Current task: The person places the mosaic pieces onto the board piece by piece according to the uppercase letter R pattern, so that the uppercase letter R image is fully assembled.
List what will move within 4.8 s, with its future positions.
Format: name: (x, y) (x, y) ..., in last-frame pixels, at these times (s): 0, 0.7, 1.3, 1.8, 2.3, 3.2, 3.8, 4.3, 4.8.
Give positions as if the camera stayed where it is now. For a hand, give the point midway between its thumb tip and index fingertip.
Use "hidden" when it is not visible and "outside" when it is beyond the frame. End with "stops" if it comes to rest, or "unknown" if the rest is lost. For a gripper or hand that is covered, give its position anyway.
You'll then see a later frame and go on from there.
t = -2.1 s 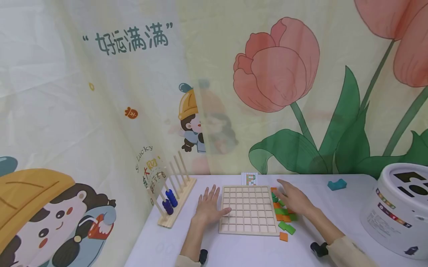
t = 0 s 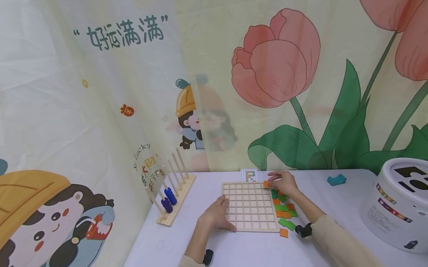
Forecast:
orange square tile: (266, 184) (252, 187) (243, 189) (238, 191) stops
right hand: (268, 180) (253, 182) (244, 183) (240, 185) (240, 187) (263, 182) (285, 186) (290, 193) (290, 190)

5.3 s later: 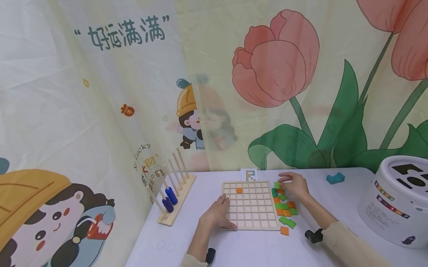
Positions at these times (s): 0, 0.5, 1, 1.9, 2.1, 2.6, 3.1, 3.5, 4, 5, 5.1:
light green square tile: (277, 185) (259, 187) (249, 189) stops
orange square tile: (281, 191) (281, 191) (281, 191) (281, 191) (281, 191) (281, 191) (281, 191) (281, 190) (281, 190) (271, 186) (268, 186)
right hand: (280, 180) (261, 182) (250, 184) (247, 187) (249, 185) (261, 181) (274, 182) (282, 188) (282, 189) (271, 182) (269, 182)

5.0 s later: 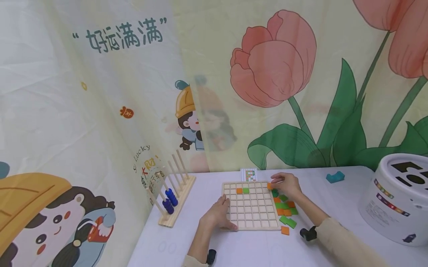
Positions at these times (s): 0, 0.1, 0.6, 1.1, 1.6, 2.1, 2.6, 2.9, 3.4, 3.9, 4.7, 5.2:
orange square tile: (271, 186) (268, 186) (259, 190) (252, 190) stops
dark green quarter-circle tile: (275, 191) (275, 191) (275, 191) (275, 191) (275, 191) (275, 191) (274, 190) (274, 189) (273, 183) (269, 180) (269, 184) (265, 187)
right hand: (271, 182) (269, 182) (258, 185) (252, 186) (253, 187) (267, 182) (273, 188) (273, 189) (272, 185) (267, 182) stops

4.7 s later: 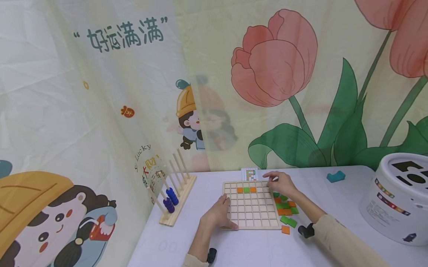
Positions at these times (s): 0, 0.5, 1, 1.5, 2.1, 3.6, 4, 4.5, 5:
dark green quarter-circle tile: (270, 183) (266, 187) (263, 187) (261, 189) stops
light green square tile: (284, 197) (284, 197) hidden hidden hidden (283, 196) (283, 197) (282, 195) (271, 194)
right hand: (266, 181) (265, 182) (263, 184) (262, 186) (260, 188) (280, 195) (281, 196) (281, 191) (270, 189)

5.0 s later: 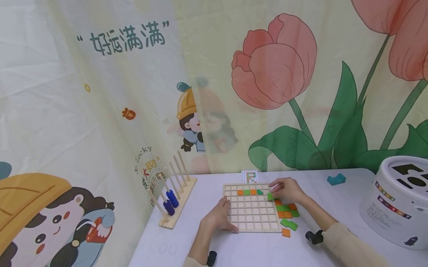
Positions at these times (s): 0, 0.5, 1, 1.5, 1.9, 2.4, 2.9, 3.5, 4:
light green square tile: (271, 197) (264, 197) stops
right hand: (270, 192) (264, 191) (261, 193) (263, 193) (270, 191) (277, 198) (279, 203) (276, 196) (274, 193)

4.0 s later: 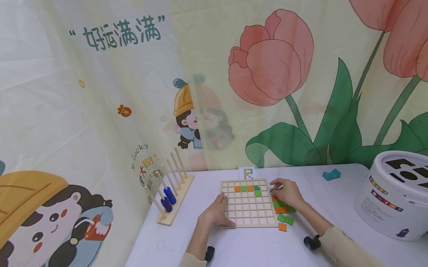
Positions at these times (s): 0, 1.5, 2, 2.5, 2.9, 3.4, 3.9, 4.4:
dark green quarter-circle tile: (272, 191) (258, 198) stops
right hand: (271, 189) (256, 195) (257, 198) (258, 197) (261, 196) (272, 196) (275, 198) (274, 193)

